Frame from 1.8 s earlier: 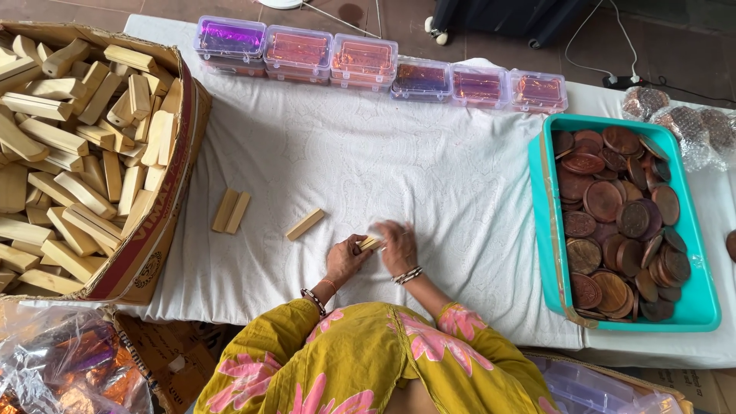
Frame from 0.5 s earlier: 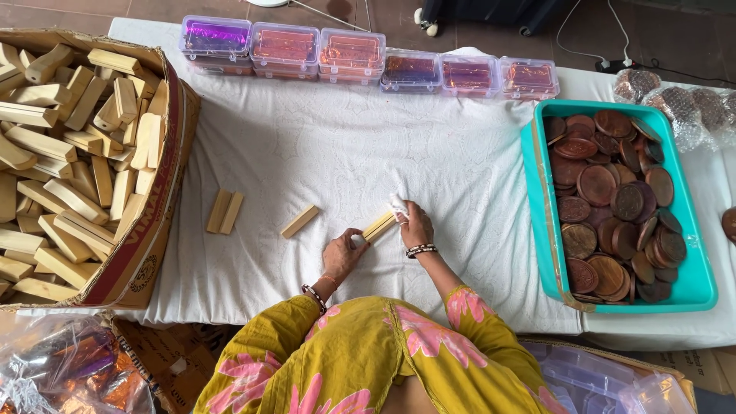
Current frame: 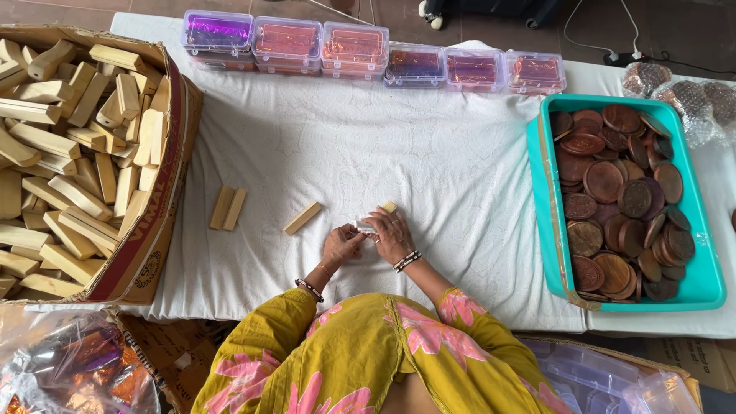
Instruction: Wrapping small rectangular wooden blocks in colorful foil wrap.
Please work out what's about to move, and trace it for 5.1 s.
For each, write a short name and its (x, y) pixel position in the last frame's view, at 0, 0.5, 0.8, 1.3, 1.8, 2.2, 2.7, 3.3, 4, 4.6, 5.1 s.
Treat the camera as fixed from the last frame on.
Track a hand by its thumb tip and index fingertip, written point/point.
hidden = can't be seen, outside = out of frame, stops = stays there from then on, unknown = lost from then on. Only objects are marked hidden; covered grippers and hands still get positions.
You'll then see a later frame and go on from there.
pale wooden block: (381, 215) (383, 215) (368, 228) (376, 216) (372, 219) (364, 222) (332, 185) (284, 185) stops
pale wooden block: (302, 217) (302, 217) (302, 217) (302, 217) (302, 217) (302, 217) (302, 217) (307, 214) (374, 226) (374, 232) (367, 229)
small white wiping cloth: (368, 225) (366, 226) (377, 212) (354, 229) (392, 202) (379, 215) (394, 219) (393, 220) (395, 215) (384, 221) (364, 227)
left hand: (365, 234)/(361, 236) (369, 237)/(358, 230) (368, 237)/(361, 223) (362, 236)/(355, 237) (364, 223)/(361, 225) (362, 220)/(361, 234) (320, 195)/(322, 194) (309, 225)/(293, 217) (365, 245)/(362, 231) (363, 243)/(362, 230) (361, 240)/(350, 231)
right hand: (370, 234)/(366, 218) (369, 233)/(367, 216) (378, 220)/(378, 204) (362, 239)/(356, 222) (395, 209)/(394, 192) (387, 222)/(378, 204) (400, 228)/(396, 211) (400, 229)/(396, 212) (396, 221)/(398, 204) (395, 230)/(385, 214) (365, 236)/(362, 218)

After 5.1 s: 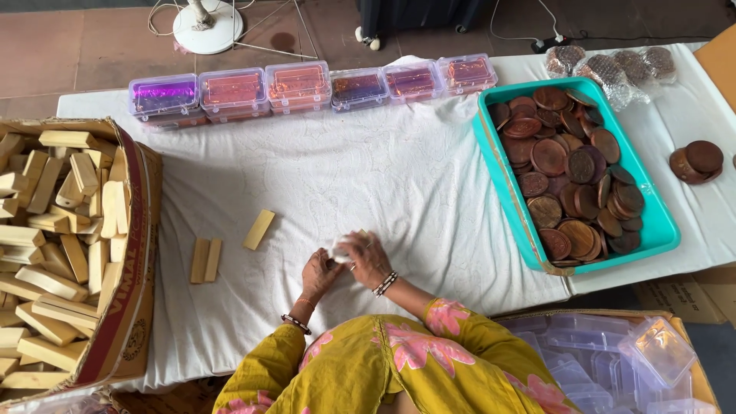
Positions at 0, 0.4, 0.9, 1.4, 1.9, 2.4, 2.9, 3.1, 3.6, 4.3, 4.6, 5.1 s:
small white wiping cloth: (343, 248) (358, 235) (336, 250) (339, 236) (367, 231) (357, 235) (342, 239) (338, 245) (365, 226) (398, 200) (340, 240) (342, 234)
right hand: (346, 256)/(339, 240) (367, 242)/(360, 227) (349, 253)/(339, 240) (349, 245)/(334, 229) (373, 239)/(370, 222) (357, 245)/(354, 228) (341, 248)/(339, 231) (343, 253)/(339, 235) (364, 236)/(369, 222) (393, 202)/(414, 194) (347, 250)/(342, 232) (346, 243)/(343, 225)

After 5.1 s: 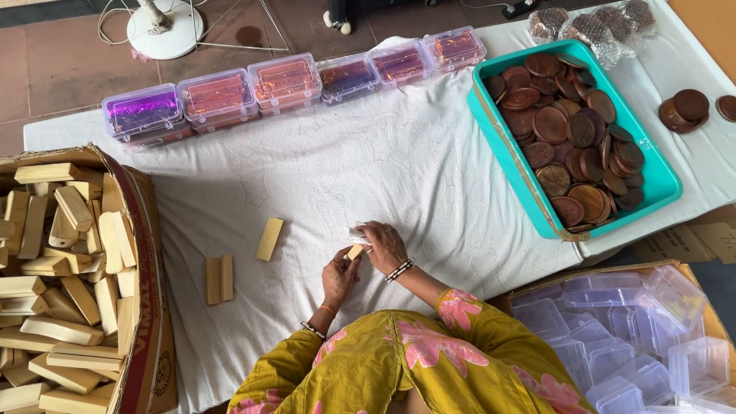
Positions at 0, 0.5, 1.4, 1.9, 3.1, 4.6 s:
pale wooden block: (355, 251) (365, 241) (343, 235) (295, 238) (301, 242) (301, 242)
small white wiping cloth: (359, 235) (379, 218) (395, 230) (394, 233) (453, 212) (450, 207)
left hand: (358, 260)/(351, 247) (360, 258)/(353, 249) (340, 249)/(337, 245) (298, 257)/(280, 247) (318, 265)/(322, 260) outside
right hand: (364, 243)/(359, 226) (388, 226)/(383, 211) (404, 238)/(401, 221) (403, 243)/(399, 223) (450, 222)/(456, 201) (449, 211)/(455, 197)

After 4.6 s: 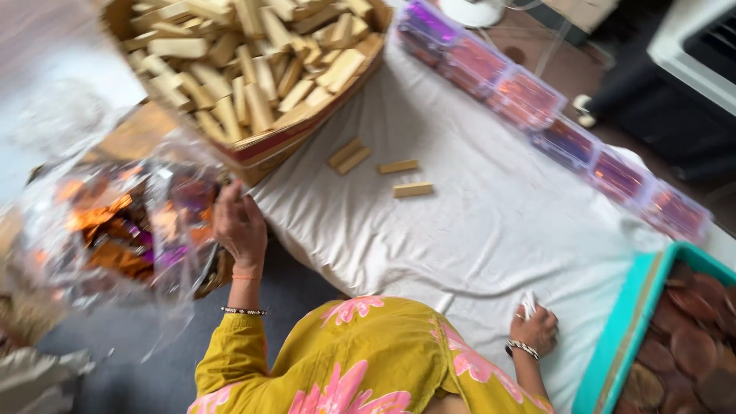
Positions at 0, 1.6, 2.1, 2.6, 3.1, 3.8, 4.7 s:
small white wiping cloth: (528, 306) hidden hidden (539, 312) (559, 343) (565, 363) (565, 363)
silver and orange foil sheet: hidden hidden hidden (136, 188) (420, 194) (429, 248) (470, 233)
left hand: (247, 195)/(243, 183) (203, 211)/(191, 211) (197, 204)/(177, 190) (215, 202)/(165, 177) (425, 271)/(432, 231) (425, 310)/(452, 293) (446, 243)/(445, 229)

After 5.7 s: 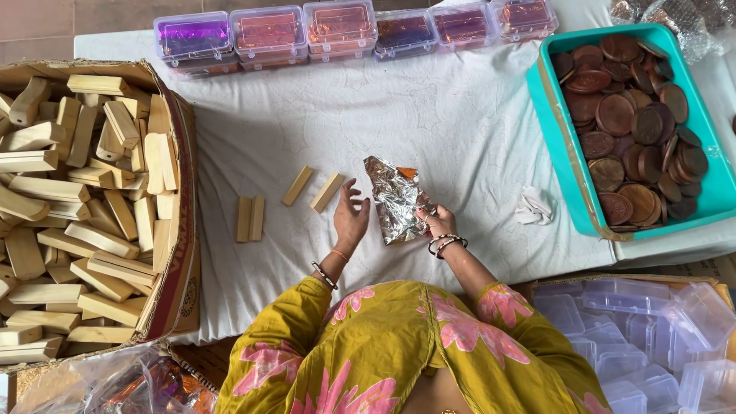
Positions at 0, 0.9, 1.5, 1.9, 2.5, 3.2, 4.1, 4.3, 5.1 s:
pale wooden block: (297, 185) (297, 185) (297, 185) (297, 185) (297, 185) (313, 183) (391, 197) (390, 198) (378, 187)
pale wooden block: (327, 191) (327, 191) (327, 191) (327, 191) (327, 191) (330, 188) (396, 206) (396, 207) (400, 195)
left hand: (371, 202)/(361, 186) (401, 243)/(405, 223) (402, 233)/(406, 213) (413, 194)/(418, 175) (378, 191)/(376, 169) (330, 207)/(308, 175) (393, 221)/(382, 192) (396, 221)/(382, 193) (392, 197)/(380, 185)
right hand: (418, 210)/(420, 209) (377, 237)/(378, 231) (406, 208)/(399, 184) (404, 214)/(405, 187) (404, 209)/(400, 186) (405, 212)/(402, 184) (416, 213)/(402, 185) (416, 212)/(404, 187) (406, 214)/(407, 190)

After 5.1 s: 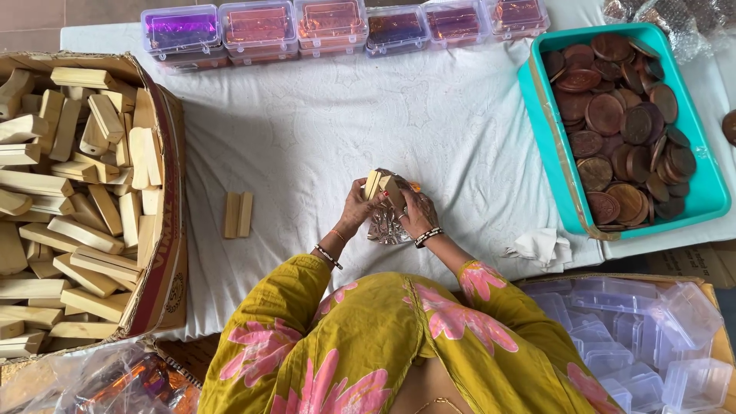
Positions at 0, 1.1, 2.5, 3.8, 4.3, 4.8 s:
pale wooden block: (371, 185) (377, 199) (380, 198) (385, 195) (373, 215) (375, 212)
pale wooden block: (393, 193) (389, 193) (386, 196) (391, 194) (374, 209) (376, 207)
silver and orange foil sheet: (391, 214) (392, 193) (384, 208) (379, 196) (374, 192) (370, 189)
left hand: (386, 195)/(374, 183) (372, 192)/(376, 194) (378, 195)/(374, 195) (371, 196)/(371, 171) (361, 195)/(365, 184) (373, 231)/(373, 218)
right hand: (399, 212)/(401, 188) (393, 208)/(402, 192) (383, 217)/(392, 187) (389, 211)/(396, 186) (389, 222)/(380, 200) (392, 218)/(377, 201)

